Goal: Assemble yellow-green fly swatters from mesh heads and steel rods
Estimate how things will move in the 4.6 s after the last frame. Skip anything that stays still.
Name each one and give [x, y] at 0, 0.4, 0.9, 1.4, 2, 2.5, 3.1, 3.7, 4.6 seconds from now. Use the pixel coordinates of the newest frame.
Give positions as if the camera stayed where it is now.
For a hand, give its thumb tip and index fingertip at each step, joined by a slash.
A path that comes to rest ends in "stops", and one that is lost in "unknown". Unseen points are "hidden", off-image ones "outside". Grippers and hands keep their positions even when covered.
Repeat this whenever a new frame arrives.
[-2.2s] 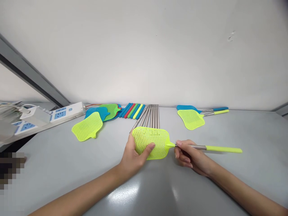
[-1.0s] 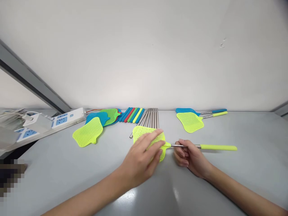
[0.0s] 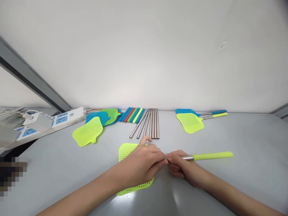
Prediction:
yellow-green fly swatter with telescopic steel handle: [167, 158] [165, 158] [162, 155] [167, 154] stops
left hand: [165, 161]/[161, 169] [162, 160]/[152, 168] [158, 158]/[150, 165] [157, 157]/[166, 157] [152, 163]/[164, 160] [149, 165]/[162, 163] [153, 162]/[161, 164] [153, 160]/[160, 163] [153, 157]/[160, 162]
right hand: [167, 156]/[180, 166] [168, 153]/[181, 163] [169, 150]/[182, 160] [171, 148]/[180, 164] [170, 147]/[172, 164] [170, 147]/[170, 164] [171, 147]/[171, 166] [168, 149]/[173, 166] [169, 149]/[176, 165]

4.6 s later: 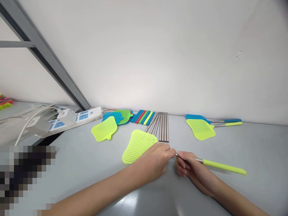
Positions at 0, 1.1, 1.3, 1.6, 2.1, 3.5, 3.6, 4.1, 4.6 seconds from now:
yellow-green fly swatter with telescopic steel handle: [176, 155] [174, 152] [173, 151] [173, 151] [173, 151] [171, 149] [170, 147] [172, 145] [164, 162]
left hand: [164, 157]/[170, 162] [159, 152]/[165, 158] [159, 152]/[165, 157] [160, 151]/[165, 157] [164, 150]/[165, 157] [184, 179]/[195, 158] [183, 180]/[195, 161] [180, 169]/[181, 174] [178, 163]/[179, 178]
right hand: [180, 151]/[187, 167] [182, 150]/[189, 165] [181, 149]/[189, 164] [182, 149]/[189, 163] [182, 149]/[190, 163] [184, 147]/[182, 154] [183, 147]/[182, 155] [186, 145]/[189, 161] [180, 159]/[185, 181]

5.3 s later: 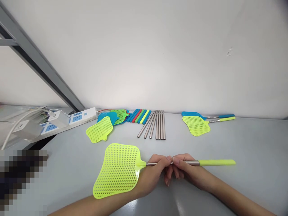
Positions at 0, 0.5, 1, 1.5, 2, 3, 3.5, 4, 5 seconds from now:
yellow-green fly swatter with telescopic steel handle: [158, 164] [157, 162] [157, 160] [157, 160] [157, 160] [158, 152] [155, 144] [155, 142] [148, 152]
left hand: [170, 155]/[172, 181] [169, 155]/[173, 179] [170, 154]/[177, 178] [170, 154]/[176, 178] [170, 155]/[176, 178] [169, 149]/[163, 168] [163, 141]/[156, 157] [159, 138]/[151, 151] [167, 148]/[157, 162]
right hand: [173, 159]/[182, 177] [173, 157]/[181, 176] [173, 156]/[180, 174] [174, 155]/[180, 175] [174, 156]/[180, 174] [177, 150]/[187, 164] [178, 145]/[189, 158] [181, 142]/[192, 154] [178, 147]/[187, 165]

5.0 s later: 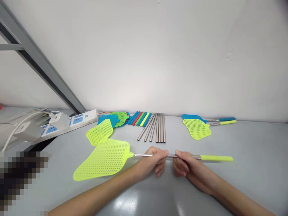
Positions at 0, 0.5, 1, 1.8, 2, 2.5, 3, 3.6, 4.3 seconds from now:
yellow-green fly swatter with telescopic steel handle: [148, 155] [145, 161] [145, 160] [145, 158] [150, 153] [149, 152] [151, 151] [151, 152] [148, 160]
left hand: [167, 151]/[157, 165] [169, 157]/[165, 178] [170, 157]/[167, 179] [172, 154]/[167, 175] [171, 155]/[164, 168] [173, 159]/[174, 170] [173, 162]/[178, 169] [172, 163]/[176, 168] unknown
right hand: [179, 150]/[188, 169] [177, 155]/[183, 177] [177, 155]/[184, 175] [177, 152]/[182, 173] [177, 152]/[181, 171] [177, 152]/[182, 170] [177, 152]/[183, 171] [177, 152]/[184, 171] [177, 154]/[181, 177]

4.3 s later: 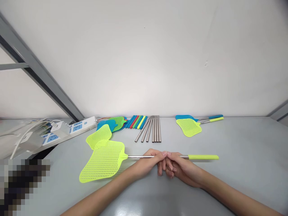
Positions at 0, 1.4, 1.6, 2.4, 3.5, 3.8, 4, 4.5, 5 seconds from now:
yellow-green fly swatter with telescopic steel handle: [144, 157] [143, 155] [142, 155] [143, 152] [144, 147] [134, 158] stops
right hand: [169, 149]/[173, 168] [169, 150]/[178, 164] [169, 150]/[177, 165] [169, 148]/[179, 159] [173, 144]/[182, 156] [168, 149]/[175, 166] stops

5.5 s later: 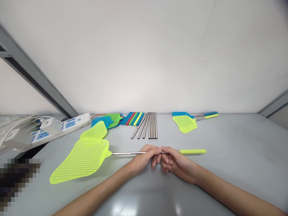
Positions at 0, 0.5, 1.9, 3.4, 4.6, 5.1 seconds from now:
yellow-green fly swatter with telescopic steel handle: [130, 153] [130, 154] [130, 151] [133, 144] [136, 138] [137, 140]
left hand: [161, 148]/[160, 165] [161, 149]/[160, 164] [160, 147]/[159, 164] [156, 141]/[147, 152] [146, 136]/[137, 145] [147, 137]/[138, 147]
right hand: [164, 147]/[170, 161] [164, 147]/[170, 162] [163, 146]/[170, 159] [165, 142]/[174, 150] [170, 137]/[177, 143] [171, 137]/[179, 144]

